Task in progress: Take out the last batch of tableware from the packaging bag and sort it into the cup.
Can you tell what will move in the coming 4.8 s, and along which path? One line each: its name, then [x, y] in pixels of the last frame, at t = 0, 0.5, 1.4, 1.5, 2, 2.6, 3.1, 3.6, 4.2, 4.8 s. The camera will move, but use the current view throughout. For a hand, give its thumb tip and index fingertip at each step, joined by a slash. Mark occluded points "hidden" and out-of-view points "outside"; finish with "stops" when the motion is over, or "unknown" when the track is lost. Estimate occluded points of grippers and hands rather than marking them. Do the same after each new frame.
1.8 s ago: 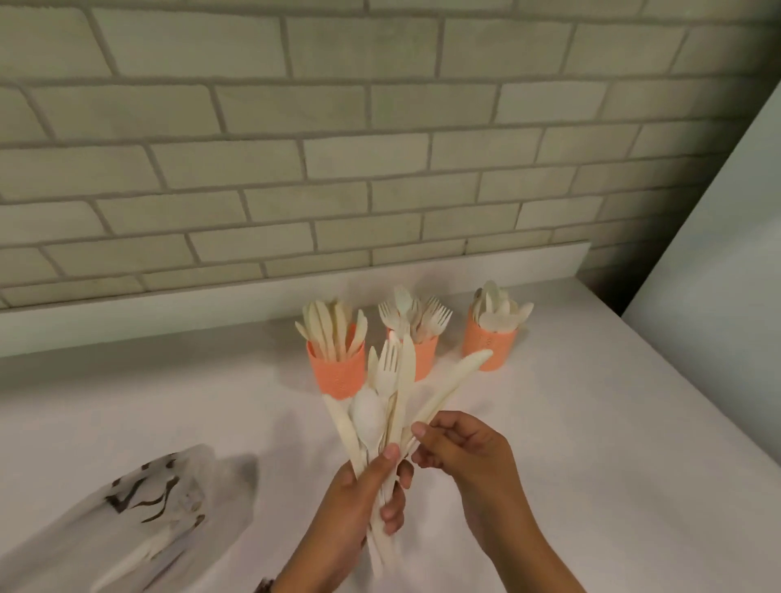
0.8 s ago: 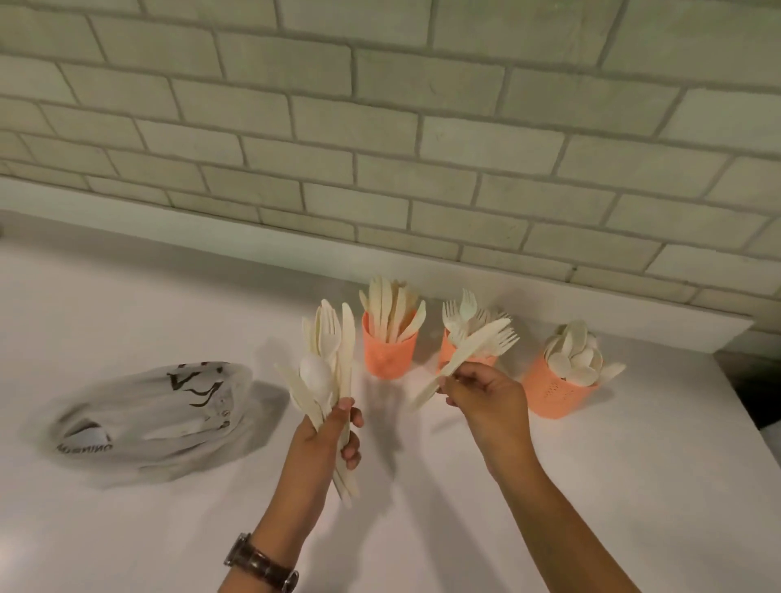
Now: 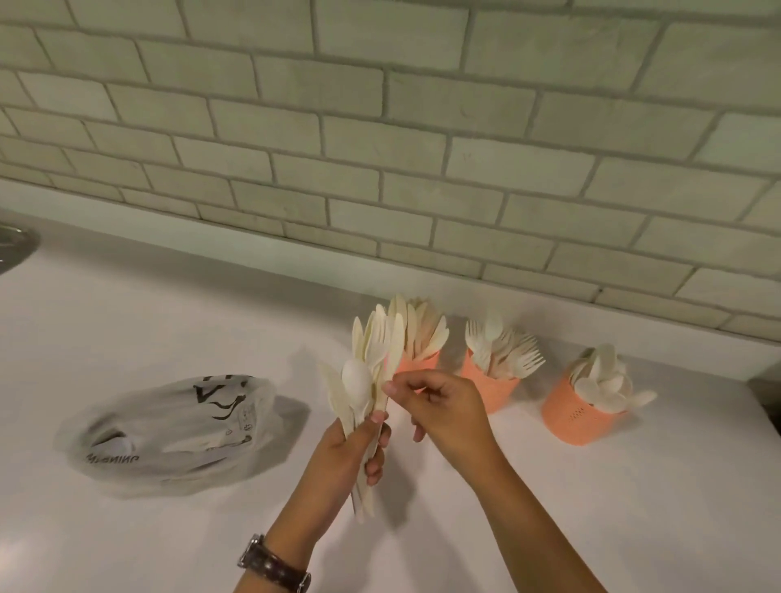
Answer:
bunch of cream plastic cutlery, mostly knives: [364, 397] [336, 411] [430, 412] [451, 415] [482, 406] [501, 381] [523, 395] [466, 399] [431, 380] [515, 371]
cream plastic knife: [389, 367] [439, 295] hidden hidden hidden hidden hidden hidden hidden hidden
white plastic spoon: [358, 391] [330, 402] [437, 417] [459, 417] [623, 403] [641, 385] hidden hidden hidden hidden
cream plastic fork: [375, 355] [348, 365] [454, 369] [475, 370] [496, 385] [522, 361] [551, 383] [532, 386] [514, 346] hidden
cream plastic knife: [343, 410] [312, 412] [420, 423] [438, 422] [462, 412] [485, 383] [508, 406] [449, 408] [404, 386] [449, 370]
cream plastic fork: hidden hidden hidden hidden [472, 407] [497, 377] hidden hidden hidden [461, 369]
left hand: [381, 409]/[388, 419] [360, 428]/[365, 425] [444, 456]/[469, 458] [465, 457]/[492, 459] [507, 426]/[495, 449] [522, 403]/[513, 416] [544, 422]/[535, 433] [478, 420]/[479, 436] [445, 398]/[448, 414] [511, 403]/[532, 382]
right hand: [386, 385]/[386, 386] [439, 304]/[437, 303] [433, 439]/[435, 441] [456, 441]/[458, 443] [625, 408]/[627, 408] [645, 381]/[643, 385] [571, 408]/[570, 409] [535, 377]/[530, 381] [518, 349]/[524, 339] [513, 408]/[484, 390]

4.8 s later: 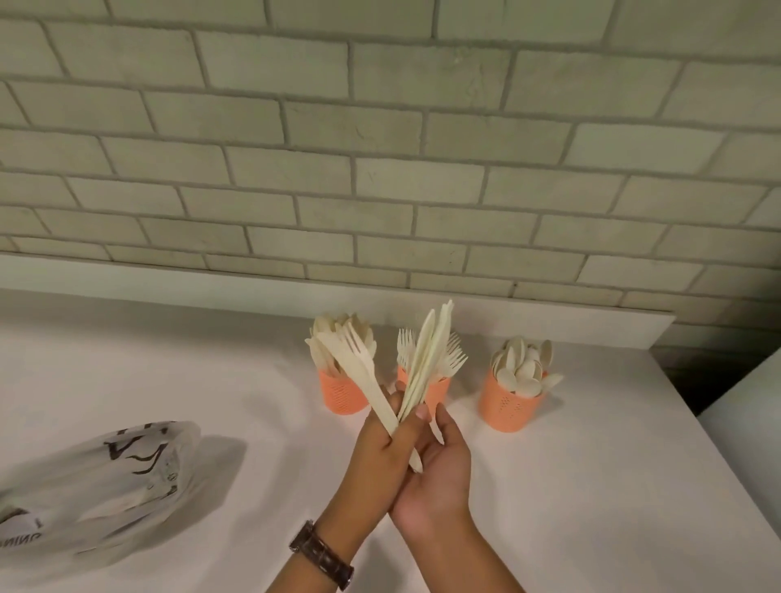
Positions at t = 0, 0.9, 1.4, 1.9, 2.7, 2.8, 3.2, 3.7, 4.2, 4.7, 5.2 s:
bunch of cream plastic cutlery, mostly knives: [422, 373] [400, 386] [382, 391] [351, 404] [332, 335] [346, 322] [348, 347] hidden hidden hidden hidden
cream plastic knife: [361, 381] [334, 376] [300, 389] [294, 397] [230, 378] [224, 378] [251, 395] [326, 384] [368, 359] [361, 345] hidden
cream plastic fork: [372, 379] [350, 379] [312, 386] [290, 391] [225, 376] [219, 377] [246, 388] [321, 384] [275, 405] [273, 419] [417, 343]
left hand: [422, 403]/[437, 381] [386, 414]/[408, 440] [362, 414]/[379, 438] [331, 419]/[347, 442] [246, 405]/[253, 435] [228, 402]/[252, 433] [250, 414]/[263, 436] [308, 413]/[333, 417] [277, 417]/[277, 415] [276, 425]/[271, 429] [422, 351]/[425, 352]
right hand: [430, 408]/[399, 396] [389, 402]/[398, 420] [370, 407]/[380, 415] [339, 417]/[336, 425] [325, 342]/[329, 359] [337, 328]/[333, 338] [340, 371]/[348, 386] [327, 398]/[327, 397] [368, 365]/[371, 362] [351, 363]/[349, 359] [471, 465]/[460, 458]

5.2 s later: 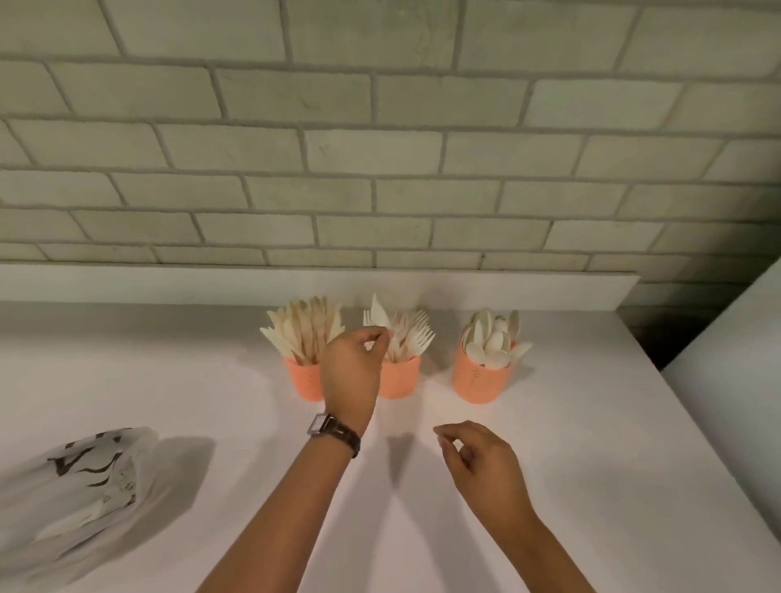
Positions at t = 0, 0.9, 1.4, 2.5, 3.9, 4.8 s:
translucent plastic bag with black print: [71, 504] [83, 506] [58, 534] [90, 530] [34, 530] [34, 530]
bunch of cream plastic forks: hidden [33, 523] outside [104, 533] outside [211, 454]
cream plastic knife: hidden hidden hidden hidden outside [360, 362]
left hand: [386, 332]/[389, 333] outside outside [51, 560]/[69, 533] outside [231, 461]/[263, 447]
right hand: [442, 443]/[431, 436] [97, 507]/[95, 499] [96, 547]/[64, 447] [88, 543]/[70, 446] outside [353, 373]/[345, 379]

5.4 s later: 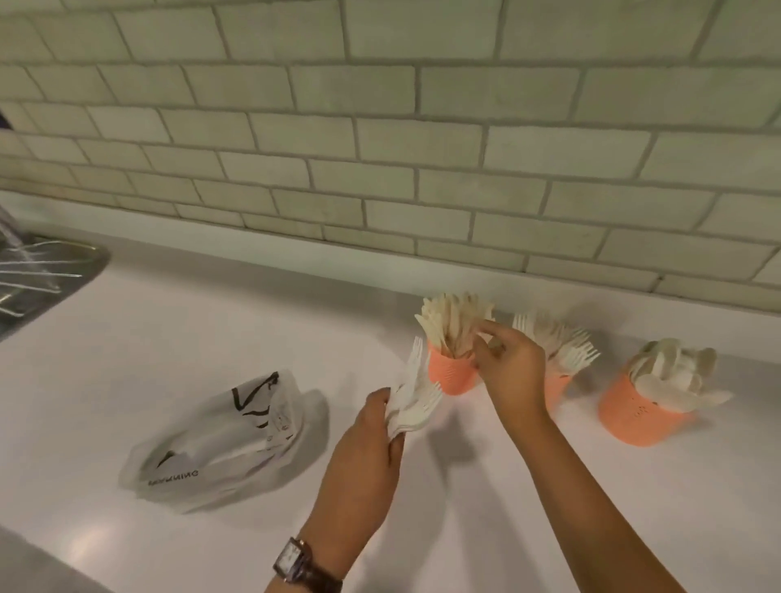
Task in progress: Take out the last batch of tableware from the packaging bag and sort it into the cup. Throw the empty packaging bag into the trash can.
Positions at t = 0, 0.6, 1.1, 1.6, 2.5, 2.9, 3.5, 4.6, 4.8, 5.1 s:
translucent plastic bag with black print: [220, 443] [220, 443] [220, 443] [220, 443] [220, 443] [220, 443] [240, 439] [308, 454] [378, 466] [466, 501]
bunch of cream plastic forks: [406, 406] [532, 438] [589, 418] [550, 348] [545, 343] [543, 351] stops
white plastic spoon: hidden hidden hidden hidden hidden hidden [235, 458] [379, 423] [538, 450] outside
left hand: [399, 419]/[399, 387] [492, 478]/[492, 411] [552, 477]/[530, 364] [452, 402]/[447, 351] [414, 440]/[432, 413] [251, 421]/[266, 416] [184, 483]/[205, 407] [256, 455]/[269, 410] [315, 460]/[344, 419] [408, 491]/[434, 451]
right hand: [479, 340]/[476, 322] [498, 445]/[494, 456] [573, 405]/[581, 420] [535, 350]/[547, 355] [548, 321]/[563, 349] [521, 321]/[523, 309] [229, 460]/[225, 449] [373, 430]/[377, 413] [546, 450]/[601, 425] outside

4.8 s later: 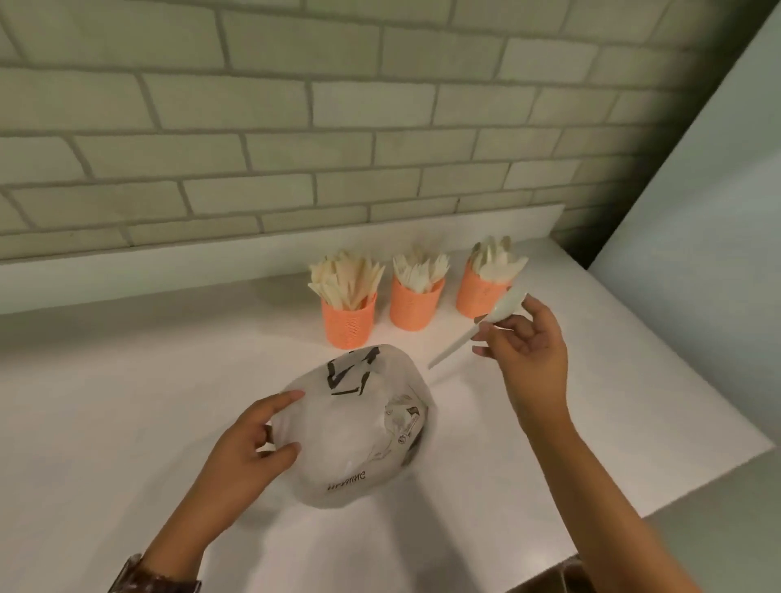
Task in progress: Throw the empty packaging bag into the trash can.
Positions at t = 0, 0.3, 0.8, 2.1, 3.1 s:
translucent plastic bag with black print: [351, 424] [446, 398] [482, 386] outside outside
white plastic spoon: [478, 328] [578, 215] [496, 257] hidden hidden
left hand: [299, 453]/[310, 398] [392, 422]/[401, 377] [500, 407]/[422, 358] outside outside
right hand: [485, 324]/[508, 290] [580, 213]/[618, 175] [499, 260]/[497, 251] outside outside

